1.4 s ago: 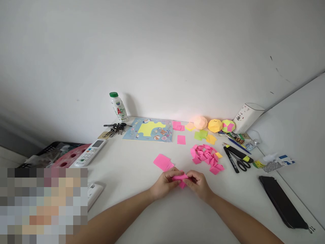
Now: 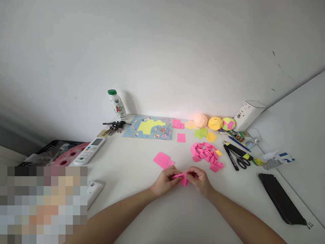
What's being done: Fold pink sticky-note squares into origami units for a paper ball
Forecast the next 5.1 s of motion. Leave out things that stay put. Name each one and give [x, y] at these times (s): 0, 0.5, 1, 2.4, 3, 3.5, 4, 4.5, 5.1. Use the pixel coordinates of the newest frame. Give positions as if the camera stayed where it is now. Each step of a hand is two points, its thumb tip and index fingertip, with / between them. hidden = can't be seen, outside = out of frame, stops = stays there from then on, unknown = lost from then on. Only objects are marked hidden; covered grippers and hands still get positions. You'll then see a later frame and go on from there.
pink sticky-note origami piece: [182, 178] [182, 178] [182, 179] [183, 181] [183, 181] [182, 183] [182, 183] [182, 185] [181, 182]
left hand: [182, 177]/[184, 178] [182, 177]/[182, 179] [182, 177]/[183, 178] [180, 173]/[179, 176] [179, 173]/[177, 176] [182, 175]/[179, 178] [178, 172]/[175, 175] [183, 178]/[179, 180] [180, 172]/[176, 176]
right hand: [186, 175]/[185, 175] [186, 175]/[186, 177] [186, 176]/[184, 176] [184, 177]/[183, 178] [185, 176]/[183, 178] [184, 178]/[181, 179] [184, 178]/[182, 181] [184, 179]/[185, 182] [185, 177]/[184, 179]

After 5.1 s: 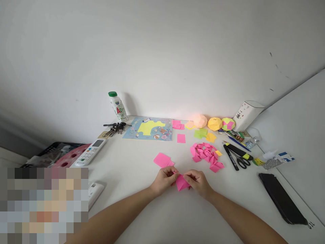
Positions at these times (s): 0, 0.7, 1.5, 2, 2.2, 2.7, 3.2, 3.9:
left hand: [180, 173]/[177, 176] [179, 170]/[177, 167] [179, 173]/[178, 168] [181, 176]/[183, 171] [181, 177]/[183, 173] [181, 177]/[184, 174] [181, 177]/[184, 174] [182, 177]/[182, 172]

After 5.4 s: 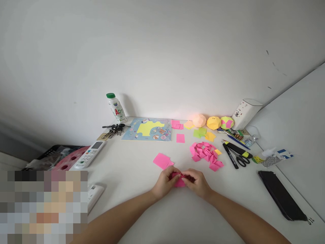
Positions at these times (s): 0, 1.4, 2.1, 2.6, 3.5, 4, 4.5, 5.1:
left hand: [180, 174]/[180, 175] [180, 175]/[179, 178] [182, 175]/[180, 179] [184, 176]/[181, 181] [182, 177]/[183, 176] [183, 176]/[181, 179] [179, 173]/[177, 170] [181, 176]/[180, 167]
right hand: [183, 178]/[181, 177] [184, 178]/[183, 181] [186, 177]/[188, 181] [186, 177]/[189, 180] [184, 176]/[185, 180] [184, 175]/[186, 180] [185, 175]/[185, 178] [185, 176]/[184, 172]

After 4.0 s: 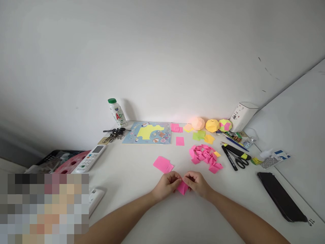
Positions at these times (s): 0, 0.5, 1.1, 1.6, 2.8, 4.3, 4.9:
pink sticky-note origami piece: [182, 187] [180, 177] [180, 179] [180, 180] [178, 179] [180, 182] [183, 177]
left hand: [183, 178]/[181, 182] [179, 175]/[177, 173] [181, 178]/[180, 169] [182, 181]/[182, 172] [180, 178]/[179, 173] [182, 178]/[179, 182] [177, 172]/[174, 178]
right hand: [184, 178]/[185, 183] [185, 178]/[185, 181] [184, 179]/[183, 175] [184, 180]/[182, 176] [184, 180]/[180, 180] [183, 179]/[185, 185] [188, 176]/[189, 181]

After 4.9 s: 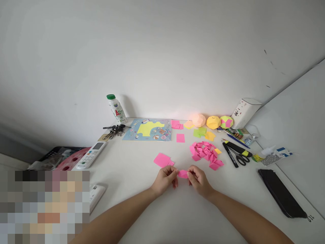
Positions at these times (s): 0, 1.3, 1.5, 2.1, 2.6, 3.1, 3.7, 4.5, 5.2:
left hand: [178, 168]/[175, 175] [177, 167]/[178, 176] [177, 167]/[178, 176] [178, 167]/[180, 176] [179, 167]/[179, 176] [179, 168]/[179, 177] [182, 174]/[181, 180] [181, 172]/[182, 179] [181, 173]/[180, 181]
right hand: [188, 172]/[190, 177] [185, 182]/[181, 172] [185, 181]/[180, 172] [187, 178]/[182, 176] [182, 182]/[182, 179] [186, 177]/[184, 179] [188, 177]/[185, 179] [185, 179]/[183, 179] [186, 182]/[178, 183]

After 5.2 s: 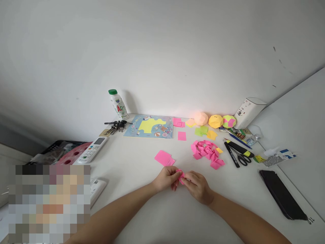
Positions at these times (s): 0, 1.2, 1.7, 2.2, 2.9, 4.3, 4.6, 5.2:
left hand: [182, 171]/[180, 179] [185, 176]/[188, 177] [185, 176]/[183, 172] [185, 177]/[184, 177] [184, 174]/[182, 178] stops
right hand: [187, 180]/[179, 181] [185, 174]/[185, 174] [184, 174]/[183, 174] [185, 173]/[187, 176] [184, 177]/[186, 180] [186, 173]/[186, 179] [186, 173]/[188, 179] [186, 173]/[188, 175]

